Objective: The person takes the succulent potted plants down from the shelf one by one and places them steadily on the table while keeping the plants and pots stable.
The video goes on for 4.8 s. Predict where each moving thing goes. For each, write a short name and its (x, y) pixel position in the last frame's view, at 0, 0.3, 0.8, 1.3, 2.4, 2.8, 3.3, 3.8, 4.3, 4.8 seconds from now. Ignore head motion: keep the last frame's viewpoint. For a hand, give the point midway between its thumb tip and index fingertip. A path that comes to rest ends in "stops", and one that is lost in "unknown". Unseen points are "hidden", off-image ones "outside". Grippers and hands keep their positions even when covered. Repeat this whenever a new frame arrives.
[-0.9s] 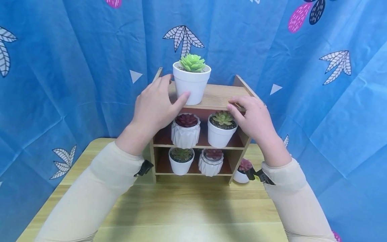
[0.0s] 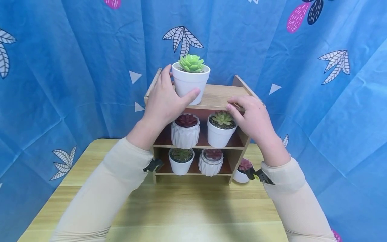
bright green succulent in white pot: (191, 81) (191, 81) (191, 82) (188, 82) (174, 92) (168, 93) (159, 97) (153, 102) (150, 109) (146, 117)
left hand: (182, 76) (183, 76) (184, 78) (182, 78) (167, 87) (160, 89) (152, 93) (146, 98) (143, 105) (140, 114)

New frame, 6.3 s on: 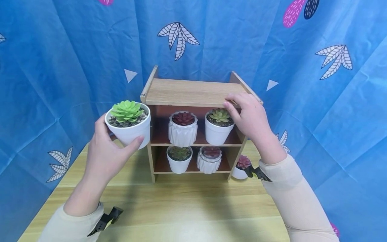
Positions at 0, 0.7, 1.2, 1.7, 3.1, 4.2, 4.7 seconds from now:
bright green succulent in white pot: (129, 124) (125, 128) (124, 133) (125, 135) (129, 145) (132, 151) (134, 155)
left hand: (123, 123) (119, 129) (118, 132) (118, 135) (122, 146) (127, 153) (129, 156)

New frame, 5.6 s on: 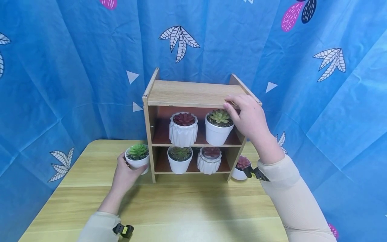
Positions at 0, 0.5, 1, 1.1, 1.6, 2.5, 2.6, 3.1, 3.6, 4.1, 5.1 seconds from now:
bright green succulent in white pot: (138, 159) (139, 161) (139, 164) (139, 164) (141, 167) (141, 168) stops
left hand: (133, 159) (134, 161) (135, 163) (135, 163) (137, 166) (136, 168) (136, 169) (134, 169) (133, 168) (132, 168) (134, 153)

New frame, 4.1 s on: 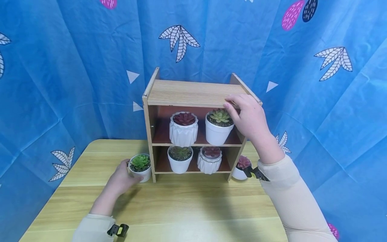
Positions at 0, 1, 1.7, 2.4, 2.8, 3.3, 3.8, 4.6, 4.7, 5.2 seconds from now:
left hand: (132, 169) (134, 154) (137, 146) (141, 134) (142, 127) (146, 120) (152, 114) (166, 106) (166, 106) (174, 104)

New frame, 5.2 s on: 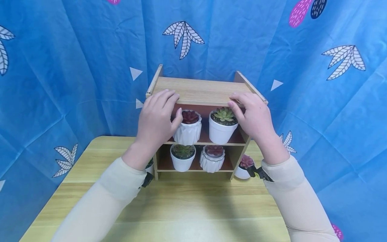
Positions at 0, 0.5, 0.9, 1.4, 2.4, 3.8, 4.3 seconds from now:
left hand: (177, 102) (183, 99) stops

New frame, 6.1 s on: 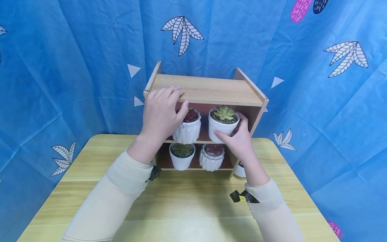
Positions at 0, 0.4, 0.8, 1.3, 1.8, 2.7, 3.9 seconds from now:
yellow-green succulent in white pot: (224, 124) (225, 126) (228, 128) (231, 132) (236, 135) (247, 139) (257, 147)
right hand: (224, 121) (226, 122) (228, 125) (231, 129) (237, 133) (248, 138) (258, 145)

